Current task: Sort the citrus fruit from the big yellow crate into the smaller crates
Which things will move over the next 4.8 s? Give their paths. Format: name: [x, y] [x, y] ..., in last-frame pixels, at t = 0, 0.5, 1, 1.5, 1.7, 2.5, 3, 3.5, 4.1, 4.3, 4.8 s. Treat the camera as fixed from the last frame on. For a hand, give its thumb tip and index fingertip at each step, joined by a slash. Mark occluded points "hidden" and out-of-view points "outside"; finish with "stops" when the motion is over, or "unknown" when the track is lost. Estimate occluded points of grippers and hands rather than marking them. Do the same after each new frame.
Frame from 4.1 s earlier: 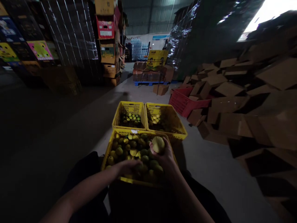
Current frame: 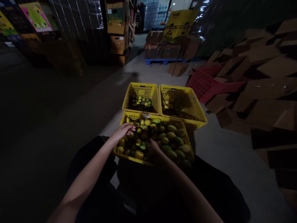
small green-yellow citrus fruit: hidden [192, 122] [199, 127] [186, 125] [173, 126] [164, 123] [162, 127] [161, 129] [160, 131] [159, 130] [158, 124]
large yellow citrus fruit: hidden hidden hidden [153, 130] [152, 118] [151, 122] [150, 124] [149, 126] [149, 127] [147, 127] [147, 130]
left hand: [132, 126]/[135, 128] [146, 139]/[145, 136] unknown
right hand: [146, 142]/[146, 141] [193, 120]/[187, 120] [203, 121]/[197, 124] [191, 117]/[186, 122] [173, 121]/[173, 121] [160, 129]/[165, 119] [165, 121]/[160, 125] [163, 121]/[157, 130] [160, 121]/[156, 129] [159, 125]/[157, 124] [157, 126]/[158, 118]

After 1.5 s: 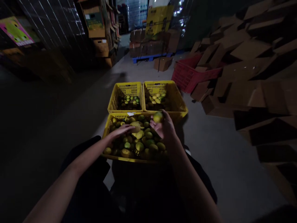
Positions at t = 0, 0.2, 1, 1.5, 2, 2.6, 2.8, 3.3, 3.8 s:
small green-yellow citrus fruit: [158, 117] [146, 119] [137, 118] [137, 122] [138, 124] [137, 126] [135, 126] [134, 120] [128, 121]
large yellow citrus fruit: [135, 127] [128, 116] [125, 119] [126, 121] [126, 123] [127, 124] [126, 125] [125, 128] [125, 131]
left hand: [134, 128]/[134, 131] [128, 122]/[129, 114] [130, 128]/[124, 114] [120, 114]/[132, 125] [121, 116]/[131, 130] [123, 117]/[130, 127] [123, 118]/[128, 119] [121, 120]/[126, 117] [122, 121]/[124, 122]
right hand: [161, 109]/[158, 114] [145, 115]/[147, 115] [133, 124]/[138, 115] [137, 116]/[137, 121] [140, 116]/[134, 126] [136, 117]/[134, 125] [132, 121]/[134, 120] [131, 122]/[134, 114] [120, 139]/[125, 122]

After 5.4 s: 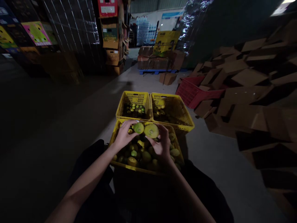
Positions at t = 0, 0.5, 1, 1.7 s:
large yellow citrus fruit: [151, 131] [153, 133] [148, 138] [152, 138]
left hand: [139, 131]/[137, 122] [141, 136]/[140, 123] [136, 128]/[139, 132] [142, 132]/[142, 131]
right hand: [147, 135]/[156, 124] [149, 138]/[157, 127] [149, 140]/[149, 131] [154, 139]/[152, 133]

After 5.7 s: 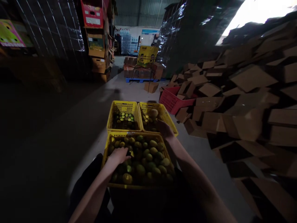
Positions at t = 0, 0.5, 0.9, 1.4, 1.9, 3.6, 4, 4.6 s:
small green citrus fruit: hidden hidden hidden [143, 148] [124, 140] [130, 138] [137, 139] [139, 139]
large yellow oval citrus fruit: hidden hidden hidden hidden hidden [144, 142] [146, 143] [152, 139]
left hand: [129, 157]/[128, 154] [130, 160]/[129, 155] [129, 157]/[127, 153] [134, 141]/[139, 144] [122, 135]/[126, 134] [126, 134]/[131, 137] [134, 135]/[135, 137] [145, 145]/[140, 136]

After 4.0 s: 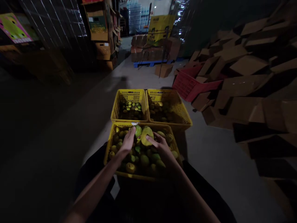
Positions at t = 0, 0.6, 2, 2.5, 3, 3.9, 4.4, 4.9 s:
large yellow oval citrus fruit: [147, 136] [155, 131] [150, 139] [151, 139] [149, 136] [147, 130] [147, 132] [151, 136]
left hand: [135, 127]/[136, 129] [145, 138]/[140, 129] [136, 126]/[141, 140] [136, 126]/[143, 139] [139, 128]/[137, 129] [133, 127]/[134, 125] [133, 127]/[132, 126] [138, 131]/[138, 130]
right hand: [146, 136]/[144, 133] [150, 136]/[155, 128] [151, 131]/[147, 133] [153, 128]/[144, 135] unknown

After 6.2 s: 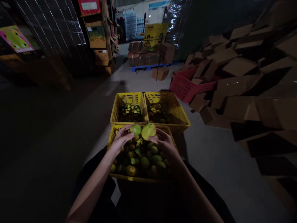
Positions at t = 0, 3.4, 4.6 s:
large yellow oval citrus fruit: [148, 131] [158, 138] [164, 106]
left hand: [134, 133]/[132, 127] [122, 125]/[123, 125] [129, 128]/[132, 130]
right hand: [148, 138]/[150, 129] [158, 133]/[153, 132] [175, 120]/[167, 118]

